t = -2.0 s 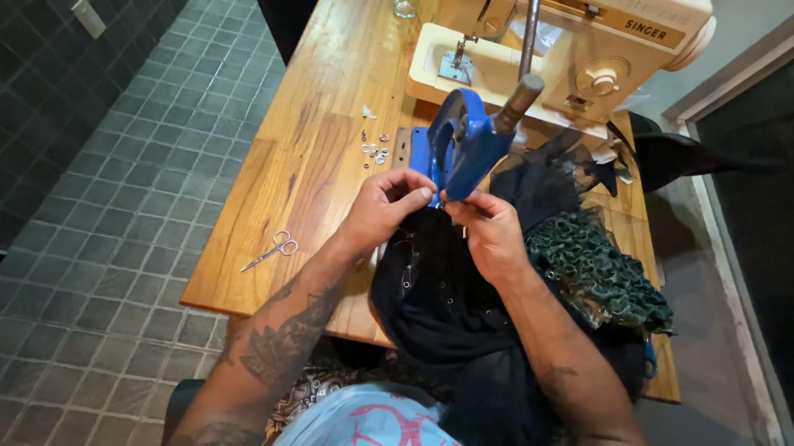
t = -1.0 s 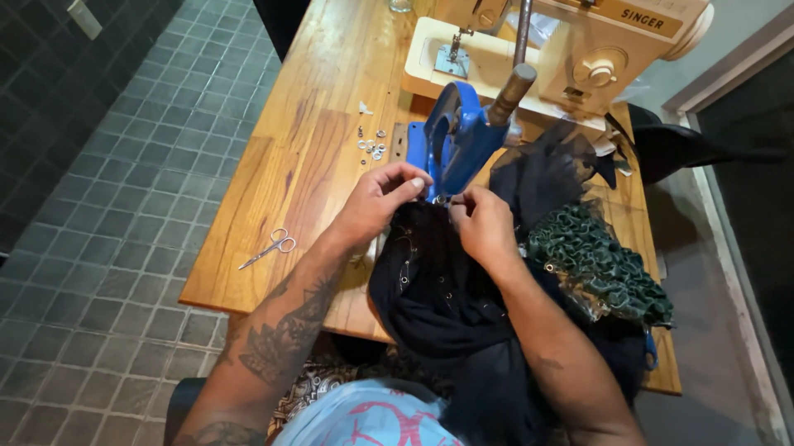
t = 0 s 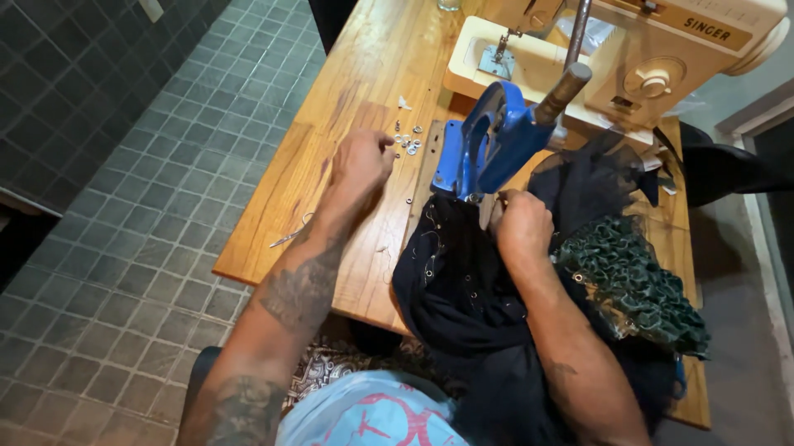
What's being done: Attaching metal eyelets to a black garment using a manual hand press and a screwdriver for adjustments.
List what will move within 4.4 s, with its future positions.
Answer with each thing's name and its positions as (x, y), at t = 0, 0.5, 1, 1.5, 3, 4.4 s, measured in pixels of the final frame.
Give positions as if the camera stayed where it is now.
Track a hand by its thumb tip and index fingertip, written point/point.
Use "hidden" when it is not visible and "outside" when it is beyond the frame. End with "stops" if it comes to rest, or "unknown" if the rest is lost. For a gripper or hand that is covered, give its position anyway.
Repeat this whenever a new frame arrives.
black garment: (481, 304) (481, 304) (481, 304) (486, 304) (495, 313) (494, 314)
left hand: (391, 151)/(392, 143) (413, 139)/(416, 133) (414, 139)/(415, 135) (412, 172)/(409, 168) (462, 227)/(461, 210) (463, 239)/(463, 216)
right hand: (500, 203)/(500, 199) (498, 205)/(496, 201) (510, 191)/(500, 191) (467, 214)/(482, 208) (468, 248)/(473, 209) (468, 235)/(473, 222)

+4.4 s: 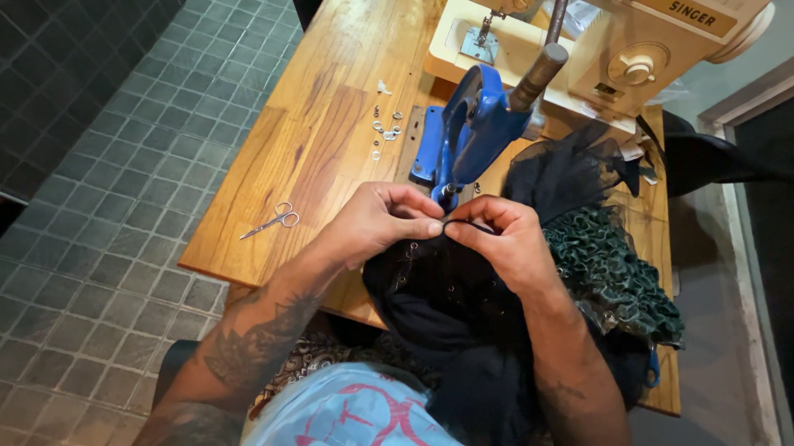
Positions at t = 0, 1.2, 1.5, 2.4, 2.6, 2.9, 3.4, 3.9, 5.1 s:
black garment: (469, 310) (466, 308) (464, 297) (467, 295) (466, 293) (466, 294) (473, 301) (478, 280) (475, 282)
left hand: (439, 232)/(440, 209) (437, 220)/(439, 191) (444, 203)/(443, 181) (450, 190)/(452, 178) (451, 191)/(452, 179) (444, 190)/(444, 175) (432, 308)/(420, 260) (420, 221)/(412, 207) (452, 191)/(451, 178)
right hand: (443, 229)/(448, 215) (449, 222)/(451, 211) (459, 202)/(462, 195) (454, 195)/(462, 183) stops

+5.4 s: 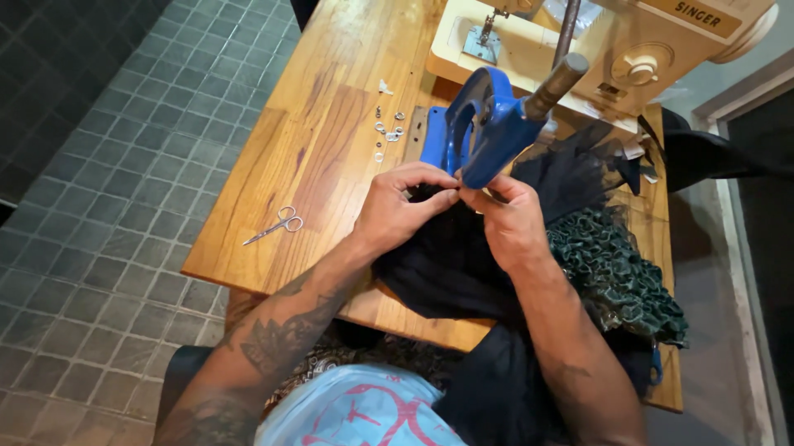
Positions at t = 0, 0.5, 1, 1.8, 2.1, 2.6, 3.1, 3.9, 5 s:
hand press lever with blue grip: (569, 25) (569, 25) (569, 25) (569, 25) (569, 25) (569, 25) outside (772, 138) outside
right hand: (454, 190)/(461, 179) (464, 191)/(467, 181) (483, 178)/(474, 187) (459, 194)/(463, 190) (463, 193)/(464, 190) (519, 156)/(519, 146) outside outside outside

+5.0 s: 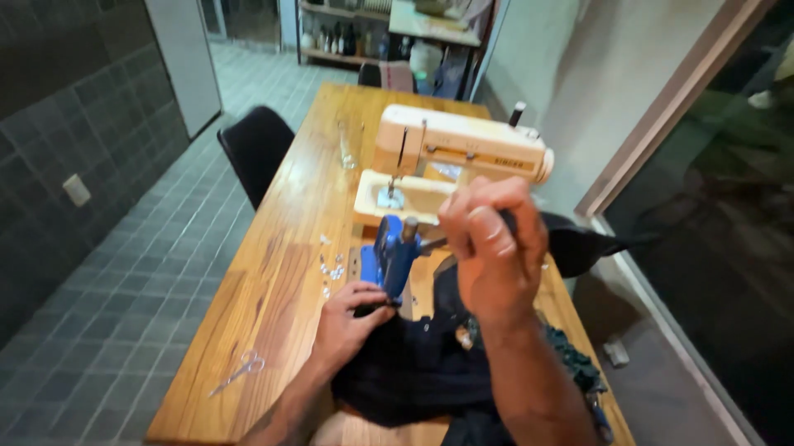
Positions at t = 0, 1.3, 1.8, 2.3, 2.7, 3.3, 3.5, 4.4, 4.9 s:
black garment: (428, 372) (409, 386) (443, 382) (430, 378) (426, 380) (423, 378) (422, 381) (405, 379) (405, 380)
hand press lever with blue grip: (449, 240) (472, 298) (447, 171) (393, 191) stops
small metal eyelet: hidden hidden hidden hidden (390, 301) hidden hidden (380, 348) (379, 342)
left hand: (391, 311)/(387, 299) (392, 311)/(386, 298) (395, 311)/(387, 297) (393, 310)/(383, 285) (392, 307)/(378, 291) (378, 317)/(367, 305) (377, 325)/(373, 301) (360, 345)/(365, 354) (375, 347)/(363, 344)
right hand: (479, 213)/(471, 224) (474, 339)/(460, 330) (446, 105)/(481, 65) (430, 241)/(430, 215) (392, 314)/(396, 301) (396, 314)/(401, 305) (392, 320)/(395, 309) (400, 340)/(401, 352) (395, 325)/(384, 335)

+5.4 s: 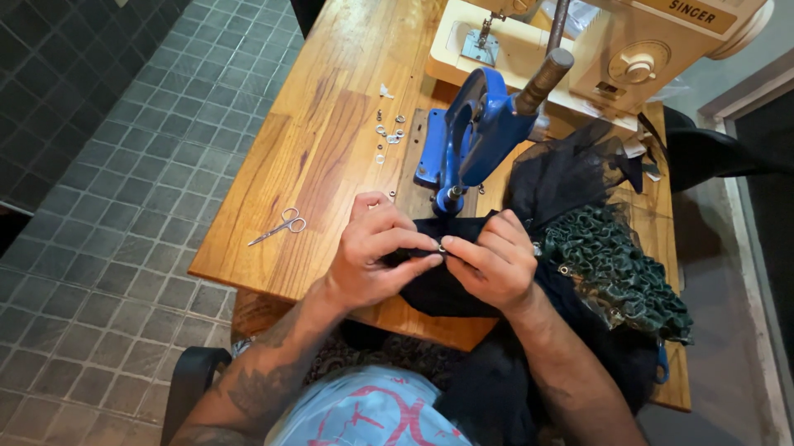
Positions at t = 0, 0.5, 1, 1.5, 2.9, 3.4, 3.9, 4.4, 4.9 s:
small metal eyelet: (440, 248) (447, 250) (447, 257) (448, 258) (449, 233) (443, 237) stops
left hand: (440, 255)/(434, 248) (440, 261)/(434, 261) (435, 258)/(435, 256) (434, 252)/(436, 251) (421, 227)/(423, 199) (426, 227)/(428, 200) (426, 241)/(434, 209) (430, 244)/(432, 202) (432, 241)/(429, 205)
right hand: (444, 246)/(443, 239) (447, 255)/(450, 246) (458, 266)/(452, 252) (457, 264)/(450, 257) (473, 224)/(466, 234) (458, 227)/(455, 234) (461, 223)/(457, 229) stops

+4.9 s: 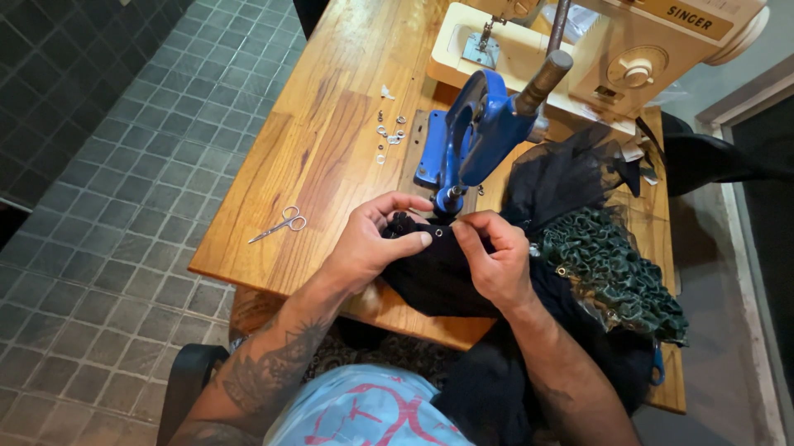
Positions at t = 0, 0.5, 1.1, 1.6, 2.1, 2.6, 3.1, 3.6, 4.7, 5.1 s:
black garment: (469, 294) (469, 293) (470, 303) (470, 303) (473, 289) (466, 289) (466, 301) (473, 295) (489, 305) (490, 304)
small metal eyelet: (381, 116) (381, 116) (381, 116) (381, 116) (381, 116) (381, 116) (381, 116) (379, 107) (444, 165) (459, 182)
left hand: (429, 240)/(426, 204) (428, 236)/(424, 203) (432, 236)/(435, 234) (432, 238)/(432, 237) (426, 244)/(424, 242) (422, 246)/(420, 237) (404, 225)/(406, 213) (378, 113)/(385, 106) (445, 169)/(446, 151) (458, 191)/(460, 173)
right hand: (459, 219)/(455, 226) (454, 225)/(452, 228) (441, 249)/(440, 243) (437, 245)/(439, 236) (504, 203)/(501, 203) (487, 192)/(491, 177) (417, 254)/(422, 232) (423, 251)/(424, 243) stops

